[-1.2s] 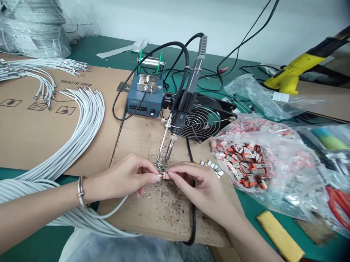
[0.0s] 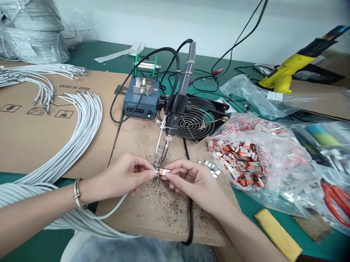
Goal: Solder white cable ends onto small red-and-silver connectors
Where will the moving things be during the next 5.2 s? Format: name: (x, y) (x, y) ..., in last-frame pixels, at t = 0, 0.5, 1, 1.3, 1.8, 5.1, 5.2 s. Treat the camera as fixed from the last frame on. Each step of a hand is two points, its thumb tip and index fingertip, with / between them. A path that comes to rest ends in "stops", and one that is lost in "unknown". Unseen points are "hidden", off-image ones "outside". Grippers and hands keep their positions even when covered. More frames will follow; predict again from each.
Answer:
left hand: (158, 173)/(158, 180) (158, 168)/(157, 176) (158, 169)/(157, 177) (158, 170)/(157, 177) (159, 170)/(158, 178) outside outside
right hand: (164, 175)/(162, 172) (163, 171)/(162, 168) (164, 171)/(163, 167) (164, 171)/(164, 168) (165, 171)/(163, 168) outside/(181, 221) (177, 260)/(165, 218)

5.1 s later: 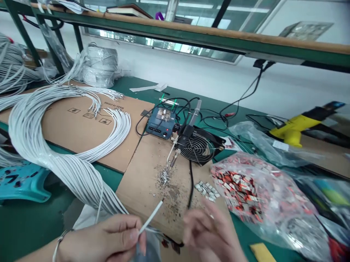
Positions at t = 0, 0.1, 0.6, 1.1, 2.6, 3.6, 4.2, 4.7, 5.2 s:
white cable: (147, 223) (146, 228) (149, 243) (143, 239) (140, 251) (154, 235) (154, 238) (128, 228) (127, 214)
left hand: (144, 226)/(143, 247) (143, 235)/(141, 256) (161, 245)/(147, 250) (144, 239)/(141, 252) (149, 242)/outside (162, 234)/(152, 246) (163, 237)/(155, 245) (145, 210)/(139, 217) (145, 196)/(138, 205)
right hand: (188, 229)/(181, 204) (175, 225)/(170, 202) (155, 240)/(157, 247) (150, 238)/(151, 236) (149, 248)/(145, 251) (162, 228)/(158, 243) (160, 231)/(163, 249) (233, 189)/(228, 184) (229, 187)/(227, 188)

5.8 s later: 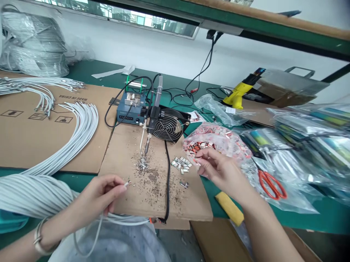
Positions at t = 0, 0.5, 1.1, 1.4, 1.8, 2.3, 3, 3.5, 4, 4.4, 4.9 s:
white cable: (100, 224) (109, 192) (115, 186) stops
red-and-silver connector: (196, 158) (147, 163) (148, 156) stops
left hand: (128, 186)/(127, 192) (143, 161)/(140, 163) (143, 160)/(145, 162) stops
right hand: (199, 160)/(196, 161) (146, 164)/(148, 161) (146, 156)/(149, 157) (146, 156)/(148, 157) (147, 155)/(149, 156) (148, 155)/(148, 156) (147, 156)/(148, 156) stops

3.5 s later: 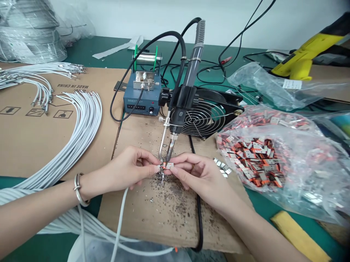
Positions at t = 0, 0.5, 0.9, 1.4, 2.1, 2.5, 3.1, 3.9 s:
left hand: (162, 168)/(160, 170) (161, 169)/(160, 171) (161, 169)/(160, 171) (161, 170)/(162, 173) stops

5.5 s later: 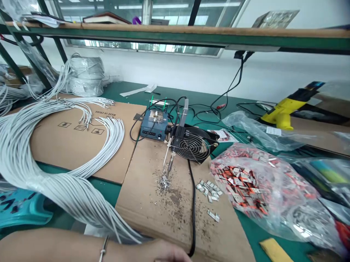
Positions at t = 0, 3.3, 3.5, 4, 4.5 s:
white cable: hidden (164, 213) (173, 246) (178, 258) (177, 246)

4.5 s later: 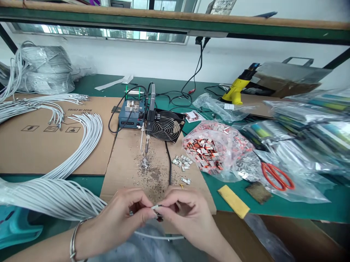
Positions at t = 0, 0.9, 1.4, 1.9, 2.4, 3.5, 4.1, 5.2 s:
white cable: (153, 209) (135, 227) (133, 231) (124, 214) (128, 199) (120, 181) (120, 178) (122, 177)
left hand: (155, 209)/(149, 220) (153, 213)/(146, 233) (151, 221)/(144, 234) (145, 197)/(133, 198) (138, 180)/(133, 186) (144, 159)/(147, 162) (144, 159)/(148, 162) (145, 156)/(147, 161)
right hand: (156, 205)/(158, 214) (148, 214)/(154, 226) (145, 216)/(154, 220) (166, 187)/(164, 183) (203, 149)/(198, 148) (145, 158)/(148, 158) (147, 156)/(149, 156) (149, 155)/(149, 156)

